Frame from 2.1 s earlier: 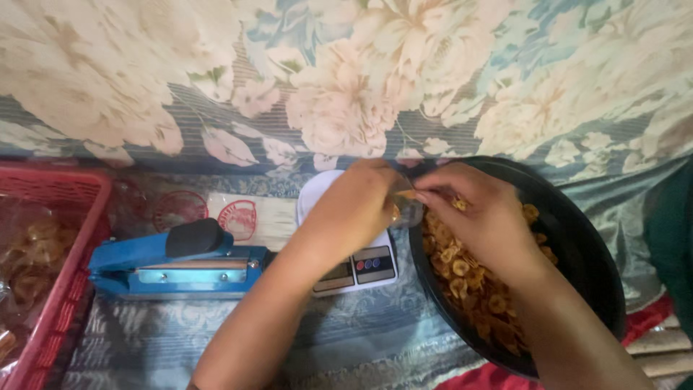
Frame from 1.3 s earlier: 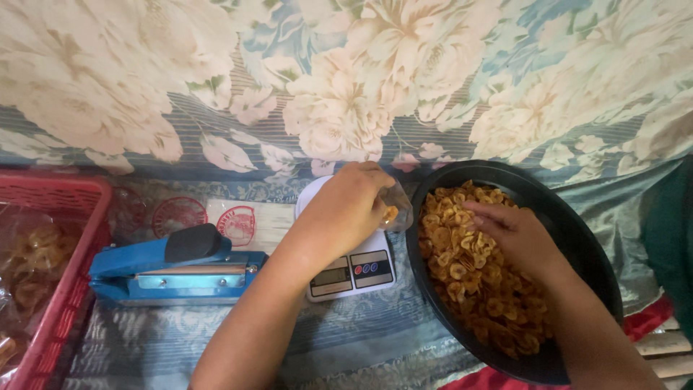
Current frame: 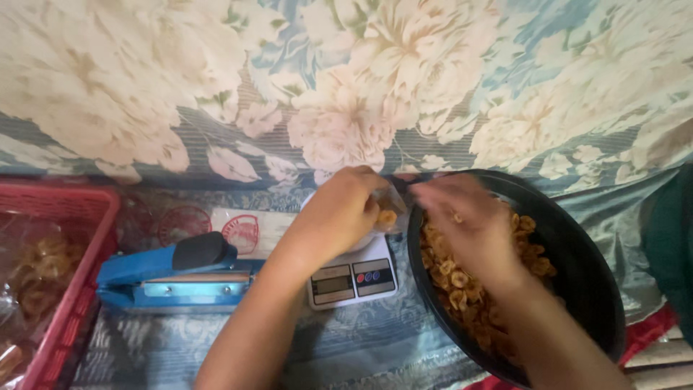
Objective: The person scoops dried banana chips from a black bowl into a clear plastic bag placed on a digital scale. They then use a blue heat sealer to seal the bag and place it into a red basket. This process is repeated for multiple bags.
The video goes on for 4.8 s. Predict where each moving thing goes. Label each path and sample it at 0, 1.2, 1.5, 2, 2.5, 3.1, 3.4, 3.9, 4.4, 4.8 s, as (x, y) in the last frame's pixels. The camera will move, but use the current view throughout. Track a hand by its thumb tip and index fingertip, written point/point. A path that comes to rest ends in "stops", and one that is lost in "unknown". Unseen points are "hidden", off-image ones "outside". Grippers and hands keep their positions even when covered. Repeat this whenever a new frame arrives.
clear plastic bag of banana chips: (390, 211) (399, 218) (395, 214) (396, 214) (397, 215) (391, 212) (402, 218) (390, 212) (424, 134) (435, 128)
left hand: (372, 203)/(389, 191) (391, 219)/(401, 203) (377, 210)/(398, 208) (382, 211)/(391, 195) (392, 215)/(396, 204) (376, 206)/(389, 191) (396, 220)/(402, 201) (382, 211)/(387, 199) (381, 150)/(378, 127) (384, 152)/(399, 139)
right hand: (425, 200)/(421, 184) (478, 225)/(482, 206) (460, 216)/(461, 202) (487, 254)/(487, 249) (422, 212)/(420, 198) (485, 266)/(484, 260) (482, 238)/(486, 230) (392, 242)/(392, 207) (466, 120)/(473, 117) (476, 109)/(491, 103)

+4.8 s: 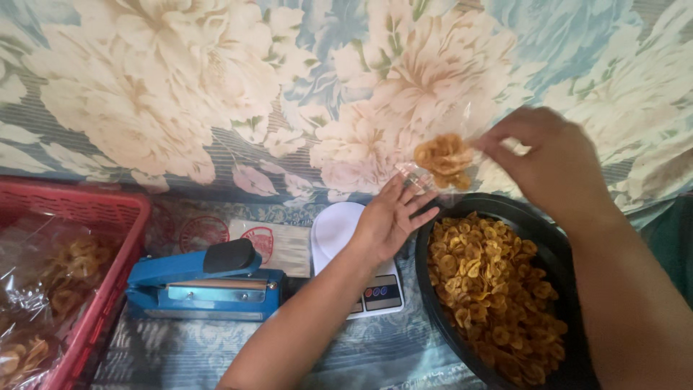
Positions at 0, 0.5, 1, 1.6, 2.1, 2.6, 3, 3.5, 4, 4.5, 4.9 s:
clear plastic bag of banana chips: (444, 159) (430, 181) (353, 217) (363, 232) (368, 235) hidden hidden hidden hidden hidden hidden
left hand: (397, 179)/(410, 169) (388, 179)/(393, 173) (341, 155)/(340, 129) (361, 217)/(367, 207) (363, 219)/(364, 209) (377, 237)/(383, 234) (364, 225)/(370, 220) (360, 225)/(368, 211) (361, 222)/(367, 211) (361, 229)/(368, 213) (359, 229)/(367, 212)
right hand: (480, 145)/(492, 141) (456, 160)/(460, 154) (378, 234)/(366, 220) (441, 269)/(442, 266) (477, 288)/(467, 276) (483, 287)/(479, 268) (489, 307)/(483, 293) (401, 326)/(391, 313) (409, 296)/(409, 288) (395, 293)/(362, 266) (386, 274)/(378, 262)

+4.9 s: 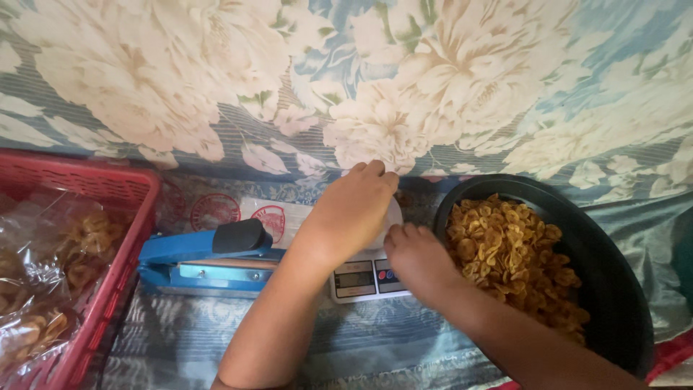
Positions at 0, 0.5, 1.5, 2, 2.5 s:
clear plastic bag of banana chips: hidden (421, 215) (427, 211) (419, 220) (394, 224)
small handful of banana chips: hidden hidden (501, 299) (425, 223) hidden
left hand: (375, 210)/(386, 192) (412, 224)/(418, 222) (413, 209)/(401, 215) (422, 226)/(401, 223) (389, 221)/(379, 226)
right hand: (402, 256)/(393, 243) (433, 214)/(430, 207) (503, 302)/(501, 298) (438, 219)/(437, 206) (457, 220)/(456, 208)

